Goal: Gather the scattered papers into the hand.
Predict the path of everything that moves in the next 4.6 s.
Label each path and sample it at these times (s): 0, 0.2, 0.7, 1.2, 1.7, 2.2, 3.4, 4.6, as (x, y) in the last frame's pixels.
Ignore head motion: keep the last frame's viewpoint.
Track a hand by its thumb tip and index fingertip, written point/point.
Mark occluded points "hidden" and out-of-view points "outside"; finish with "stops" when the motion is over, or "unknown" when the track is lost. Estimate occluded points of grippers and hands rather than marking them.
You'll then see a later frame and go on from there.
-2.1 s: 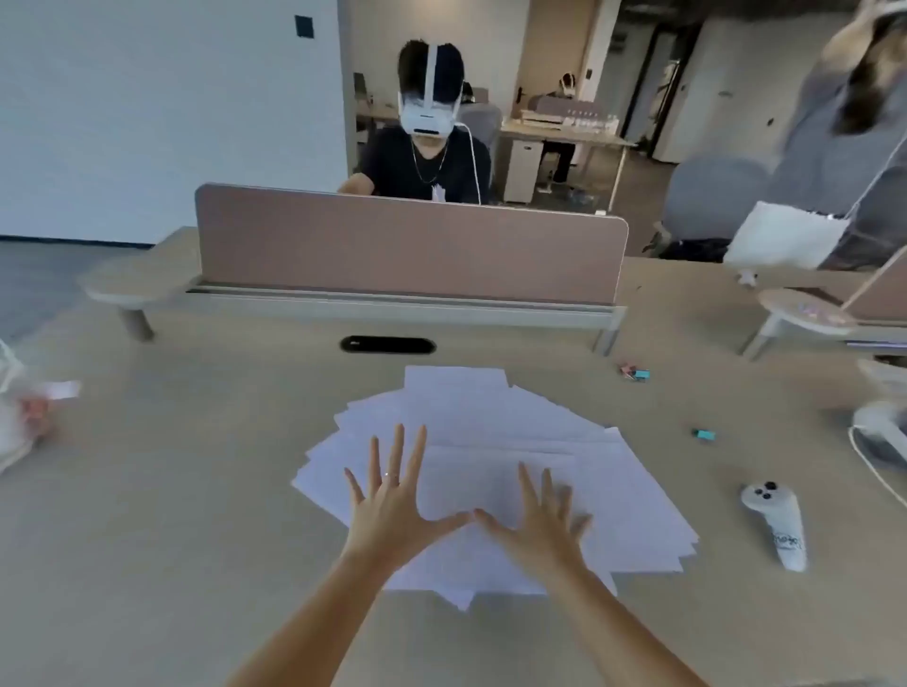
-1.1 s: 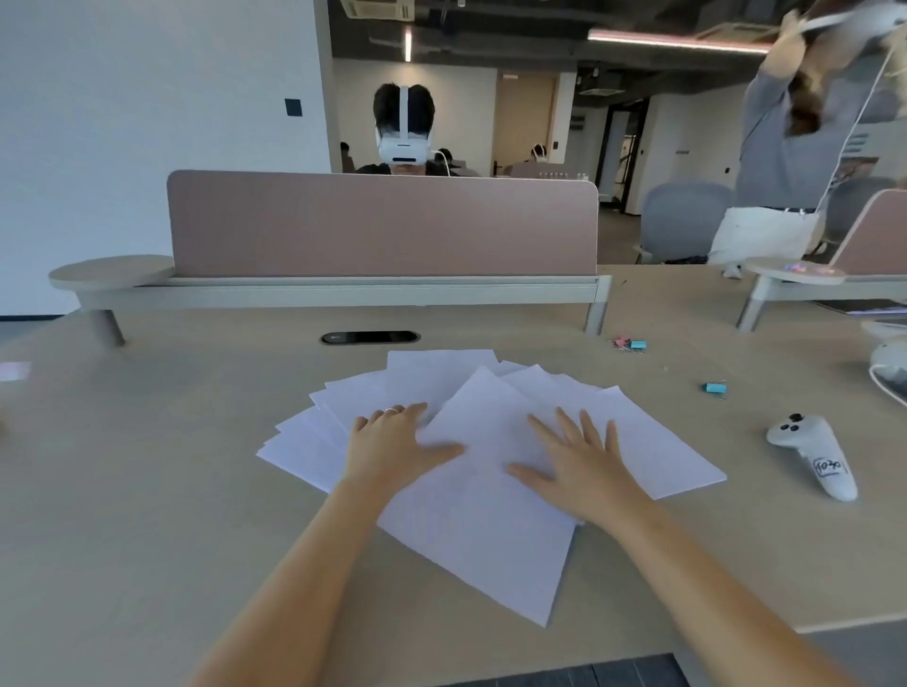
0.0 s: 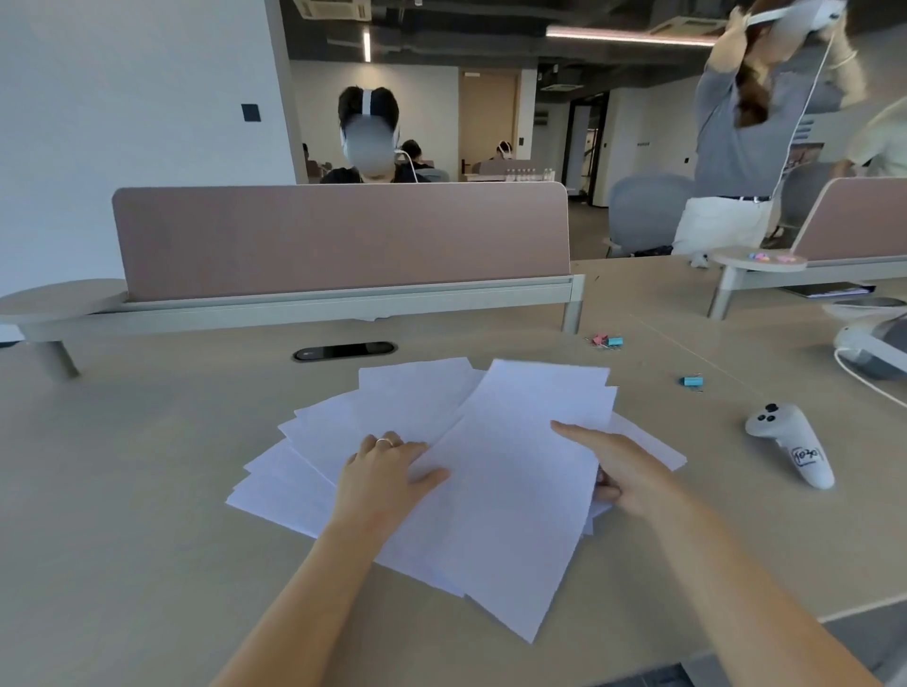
stack of white paper sheets: (503, 482) (503, 474) (487, 462) (486, 473) (484, 471) (483, 452) (475, 465) (475, 472)
left hand: (443, 463)/(428, 444) (446, 448)/(426, 432) (440, 432)/(441, 419) (434, 438)/(427, 415) (433, 440)/(428, 418) (431, 418)/(416, 396) (435, 430)/(438, 424) (425, 443)/(437, 411)
right hand: (550, 434)/(563, 456) (558, 446)/(552, 445) (520, 405)/(508, 406) (598, 409)/(600, 413) (564, 412)/(578, 413) (528, 424)/(511, 395) (528, 426)/(528, 422) (580, 448)/(605, 447)

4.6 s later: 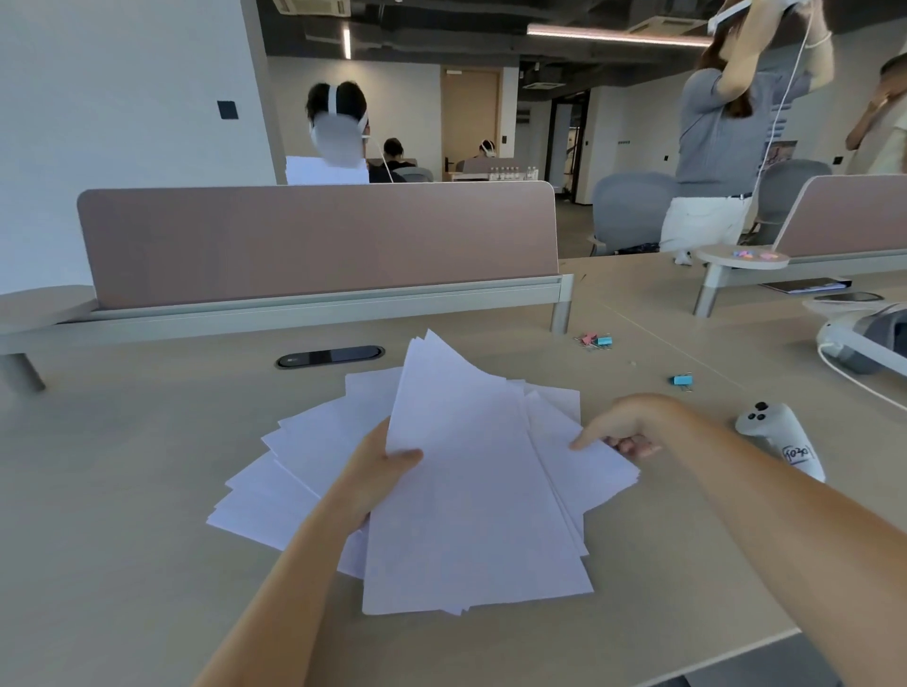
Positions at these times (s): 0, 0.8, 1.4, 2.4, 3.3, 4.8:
stack of white paper sheets: (468, 482) (464, 476) (458, 489) (439, 478) (448, 480) (417, 496)
left hand: (416, 453)/(428, 419) (411, 443)/(402, 406) (406, 458)/(407, 417) (383, 441)/(390, 424) (381, 438)/(378, 416) (340, 452)/(335, 423)
right hand: (574, 453)/(599, 451) (515, 367)/(504, 367) (559, 451)/(592, 448) (561, 345)/(552, 367) (543, 410)/(545, 413) (490, 414)/(499, 408)

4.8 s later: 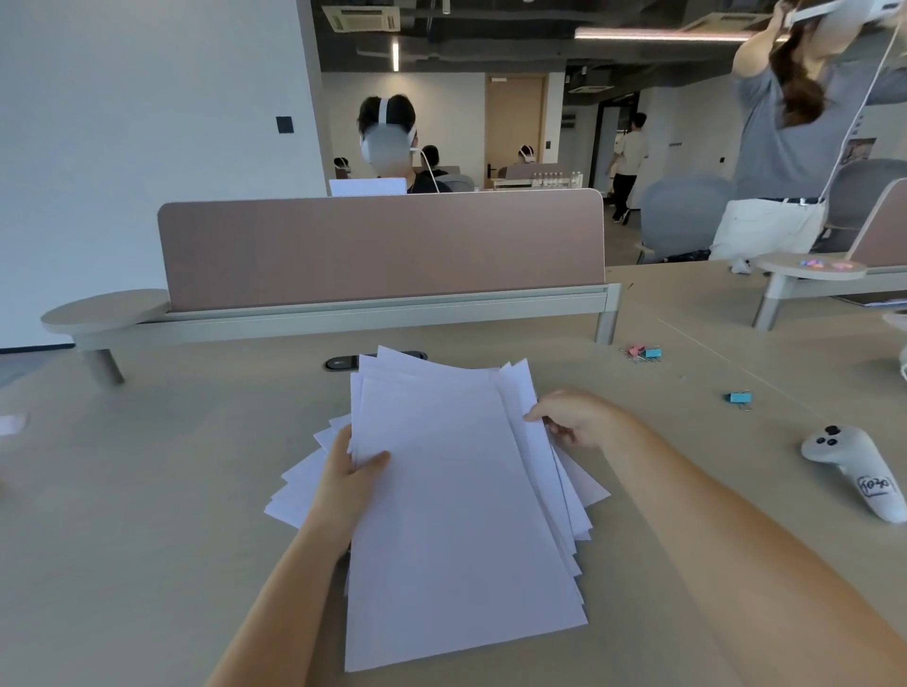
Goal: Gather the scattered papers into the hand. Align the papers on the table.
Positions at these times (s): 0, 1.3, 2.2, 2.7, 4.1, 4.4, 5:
stack of white paper sheets: (456, 503) (429, 513) (422, 500) (490, 466) (451, 505) (447, 511) (342, 507)
left hand: (384, 454)/(379, 426) (351, 469)/(345, 437) (336, 455)/(341, 444) (340, 486)/(302, 488) (358, 408)/(381, 441) (368, 441)/(369, 452) (272, 494)/(285, 476)
right hand: (531, 424)/(541, 419) (515, 406)/(520, 413) (465, 409)/(451, 420) (525, 439)/(516, 420) (478, 444)/(466, 448) (467, 452)/(455, 453) (500, 402)/(521, 403)

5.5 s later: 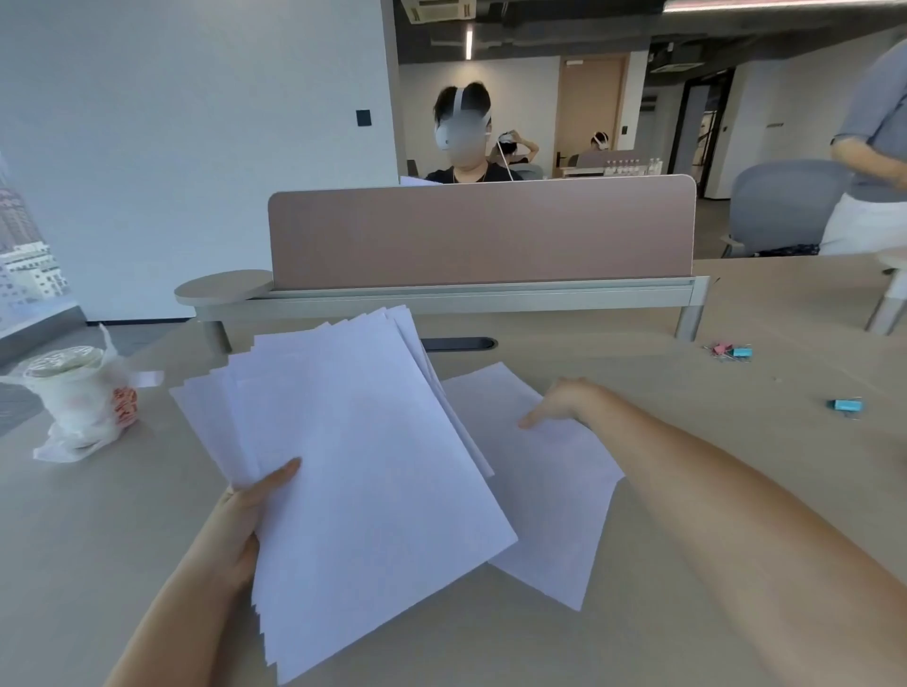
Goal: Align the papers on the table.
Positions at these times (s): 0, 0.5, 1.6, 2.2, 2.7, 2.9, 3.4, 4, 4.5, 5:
stack of white paper sheets: (361, 475) (424, 482) (398, 463) (411, 465) (413, 471) (414, 466) (409, 459) (409, 485) (400, 489) (401, 488)
left hand: (298, 465)/(308, 447) (367, 463)/(377, 451) (341, 455)/(348, 437) (345, 461)/(353, 439) (348, 460)/(355, 442) (345, 459)/(352, 440) (348, 457)/(337, 439) (345, 463)/(341, 437) (339, 468)/(327, 442) (339, 467)/(324, 438)
right hand: (512, 426)/(556, 396) (514, 453)/(532, 440) (520, 427)/(531, 425) (493, 431)/(501, 427) (508, 468)/(496, 476) (505, 452)/(490, 449) (476, 423)/(461, 418) (456, 422)/(443, 431) (486, 432)/(496, 450) (460, 382)/(457, 445)

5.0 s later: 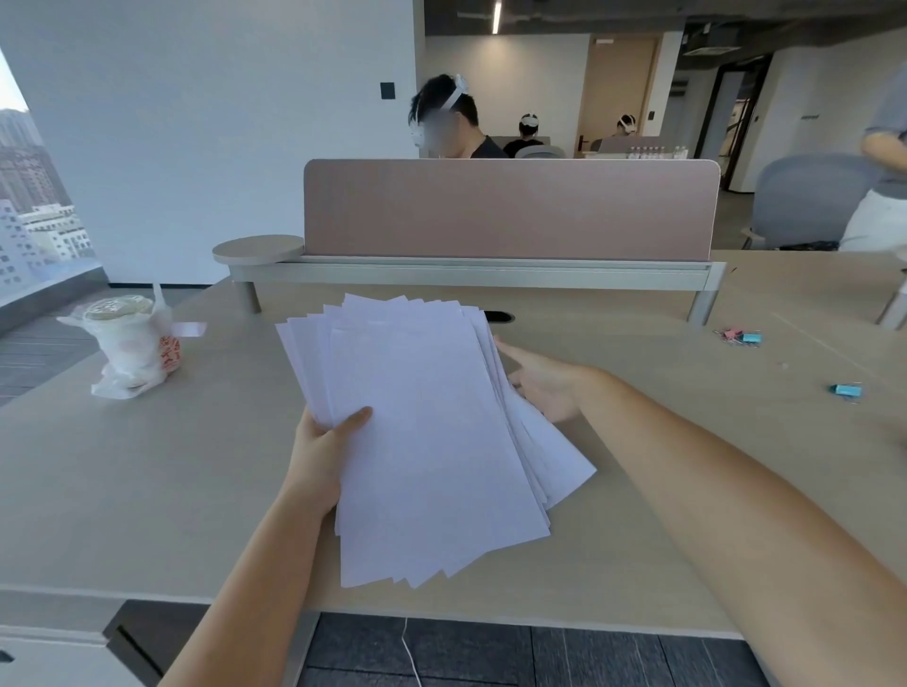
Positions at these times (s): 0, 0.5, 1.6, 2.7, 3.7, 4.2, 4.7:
stack of white paper sheets: (425, 436) (458, 433) (526, 461) (526, 396) (508, 441) (510, 446) (494, 399)
left hand: (371, 412)/(356, 389) (392, 392)/(386, 391) (472, 357)/(472, 379) (425, 380)/(461, 387) (435, 395)/(440, 411) (443, 400)/(443, 411) (445, 400)/(446, 389)
right hand: (484, 344)/(477, 402) (508, 409)/(496, 393) (570, 345)/(564, 362) (572, 391)/(569, 378) (576, 387)/(573, 409) (584, 390)/(577, 411) (652, 347)/(595, 370)

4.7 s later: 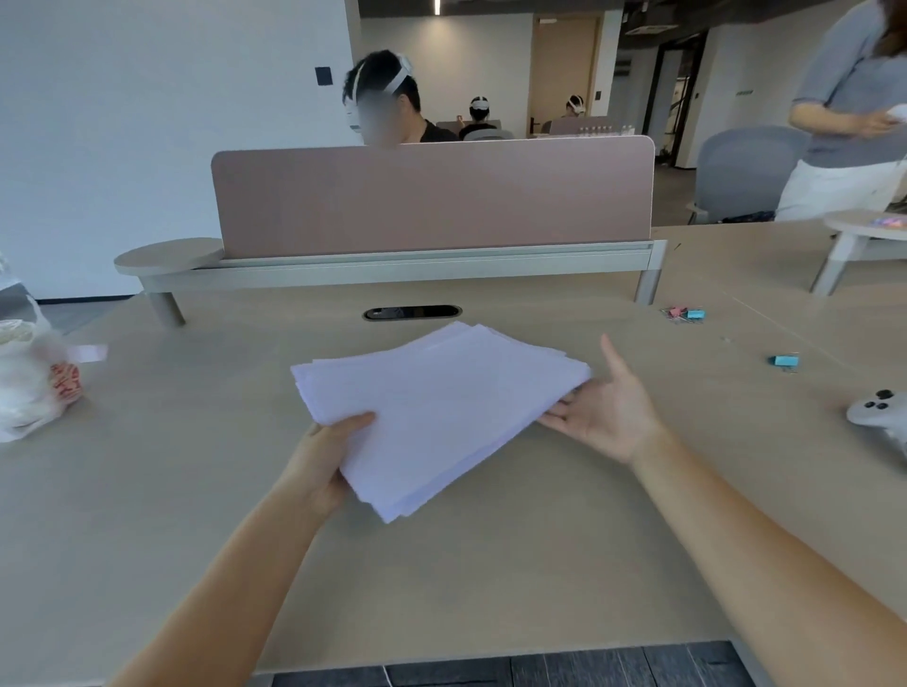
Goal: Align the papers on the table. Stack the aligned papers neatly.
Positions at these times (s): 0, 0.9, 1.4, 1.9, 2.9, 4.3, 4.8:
stack of white paper sheets: (432, 405) (472, 444) (472, 449) (461, 420) (492, 331) (494, 349) (499, 359)
left hand: (378, 412)/(381, 398) (421, 375)/(427, 389) (422, 377)/(425, 391) (402, 364)/(398, 356) (438, 314)/(441, 316) (404, 340)/(394, 341) (404, 359)/(398, 357)
right hand: (592, 336)/(537, 364) (507, 373)/(499, 383) (495, 352)/(493, 373) (518, 390)/(511, 381) (554, 340)/(552, 323) (607, 356)/(605, 332) (610, 361)/(610, 335)

